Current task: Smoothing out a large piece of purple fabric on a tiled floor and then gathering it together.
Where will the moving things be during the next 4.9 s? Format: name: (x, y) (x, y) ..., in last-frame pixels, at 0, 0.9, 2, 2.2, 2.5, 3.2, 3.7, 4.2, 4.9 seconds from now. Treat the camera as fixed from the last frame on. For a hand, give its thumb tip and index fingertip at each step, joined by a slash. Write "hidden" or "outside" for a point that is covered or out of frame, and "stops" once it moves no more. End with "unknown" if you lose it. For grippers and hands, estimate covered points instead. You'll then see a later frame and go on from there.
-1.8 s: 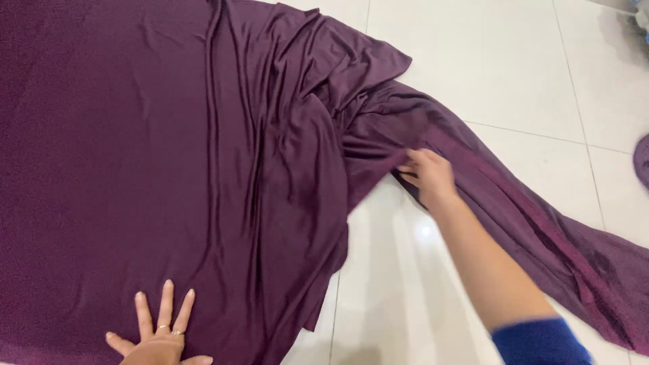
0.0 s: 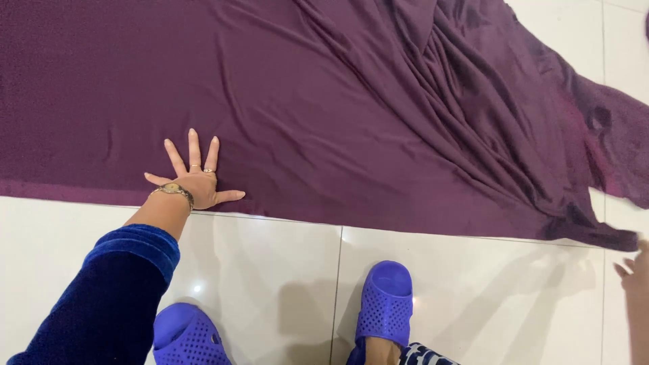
large purple fabric: (294, 106) (254, 92) (247, 103) (245, 103) (250, 104) (270, 115) (269, 113) (271, 118) (265, 122)
left hand: (248, 194)/(215, 140) (195, 184)/(170, 156) (204, 187)/(177, 159) unknown
right hand: (627, 283)/(642, 238) (349, 148)/(349, 144) (327, 168)/(330, 167) (326, 170)/(329, 168) (342, 190)/(343, 184) (398, 230)/(396, 221) (390, 176)/(395, 167) (383, 175)/(385, 173) (391, 165)/(391, 163)

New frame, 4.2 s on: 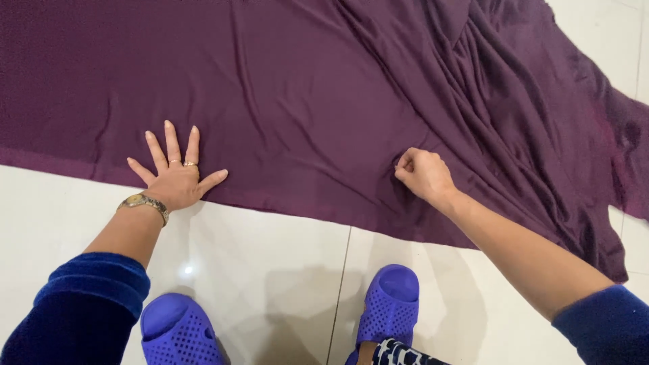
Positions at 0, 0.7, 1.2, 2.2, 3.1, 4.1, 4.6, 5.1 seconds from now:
large purple fabric: (289, 101) (283, 105) (283, 106) (265, 101) (270, 106) (271, 102) (267, 103) (263, 102)
left hand: (224, 172)/(196, 131) (228, 179)/(194, 130) (228, 187)/(194, 130) (222, 167)/(194, 130) unknown
right hand: (399, 173)/(402, 170) (410, 163)/(409, 161) (357, 217)/(359, 205) (294, 226)/(276, 217) (328, 166)/(324, 157) (315, 158)/(319, 155) (295, 161)/(288, 156) (268, 173)/(256, 175)

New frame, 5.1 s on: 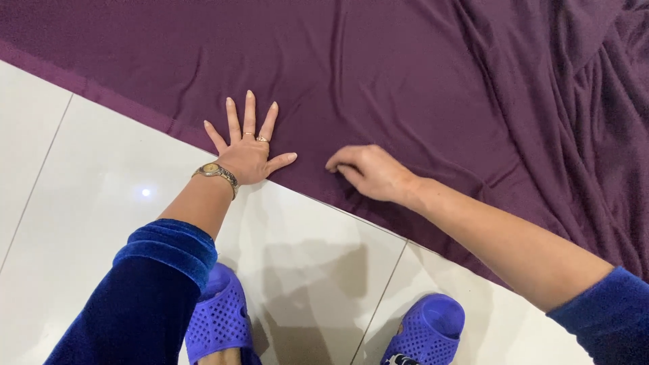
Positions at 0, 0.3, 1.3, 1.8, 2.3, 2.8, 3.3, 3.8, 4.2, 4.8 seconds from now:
large purple fabric: (355, 91) (353, 92) (377, 103) (386, 105) (388, 107) (398, 100) (393, 107) (399, 108) (400, 106) (392, 109)
left hand: (294, 155)/(275, 106) (294, 155)/(276, 107) (295, 157)/(275, 104) (348, 214)/(364, 180) (358, 212)/(375, 182) stops
right hand: (342, 168)/(328, 167) (347, 156)/(329, 154) (425, 208)/(415, 209) (471, 262)/(472, 250) (498, 245)/(502, 233) (532, 214)/(539, 203) (544, 206)/(547, 201) (537, 216)/(544, 209) (508, 236)/(512, 229) (509, 229)/(515, 226)

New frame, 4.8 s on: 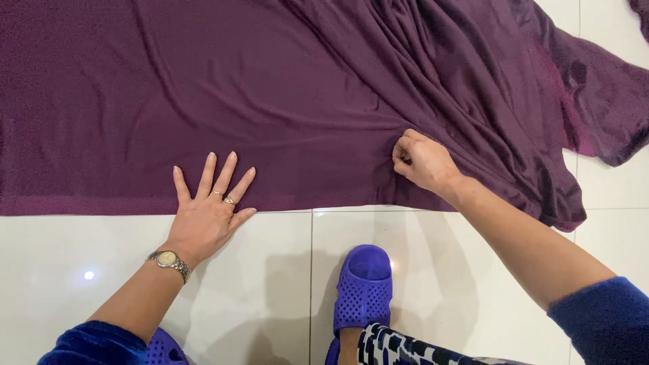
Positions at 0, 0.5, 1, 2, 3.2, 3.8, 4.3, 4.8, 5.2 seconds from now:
large purple fabric: (238, 96) (242, 95) (253, 91) (268, 94) (268, 94) (264, 92) (236, 53) (155, 19) (148, 10)
left hand: (254, 210)/(254, 173) (256, 208)/(255, 172) (352, 177)/(352, 165) (354, 165)/(352, 163) (332, 209)/(330, 204) (326, 203)/(332, 204) (308, 207)/(319, 192) (240, 176)/(193, 149) (261, 180)/(205, 145)
right hand: (396, 164)/(400, 159) (396, 209)/(397, 190) (441, 212)/(445, 206) (451, 206)/(448, 200) (450, 209)/(447, 205) (453, 214)/(452, 210) (358, 193)/(349, 172) (326, 101)/(323, 93) (336, 42)/(333, 24)

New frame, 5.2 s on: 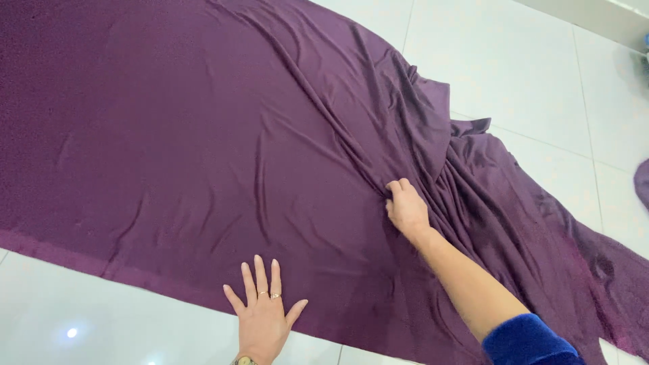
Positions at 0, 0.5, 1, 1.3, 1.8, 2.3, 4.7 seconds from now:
large purple fabric: (269, 162) (305, 170) (351, 188) (362, 175) (388, 179) (401, 206) (384, 169)
left hand: (306, 300)/(274, 261) (301, 300)/(272, 261) (409, 267)/(402, 229) (452, 306)/(455, 268) (433, 338)/(442, 301) (455, 324)/(422, 295) unknown
right hand: (389, 202)/(389, 189) (466, 237)/(469, 226) outside outside (634, 293)/(624, 294) (563, 239)/(572, 223) outside

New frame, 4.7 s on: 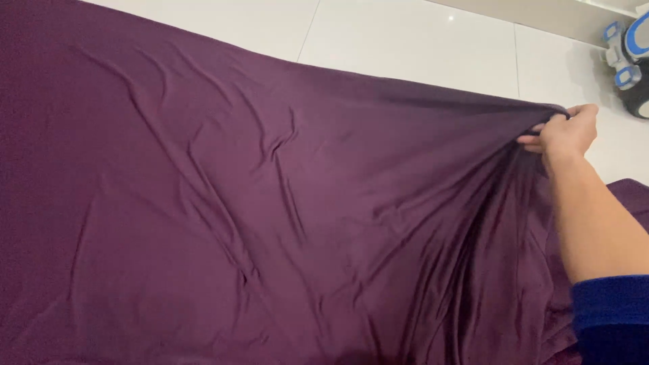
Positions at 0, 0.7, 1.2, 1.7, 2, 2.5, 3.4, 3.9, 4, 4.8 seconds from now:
large purple fabric: (264, 213) (261, 218) (279, 254) (342, 288) (346, 304) (331, 312) (369, 328) (375, 338) (373, 337) (362, 317)
right hand: (563, 132)/(569, 115) (506, 127)/(526, 110) (474, 314)/(467, 297) outside outside/(547, 364) (525, 343)/(528, 339) outside outside outside outside

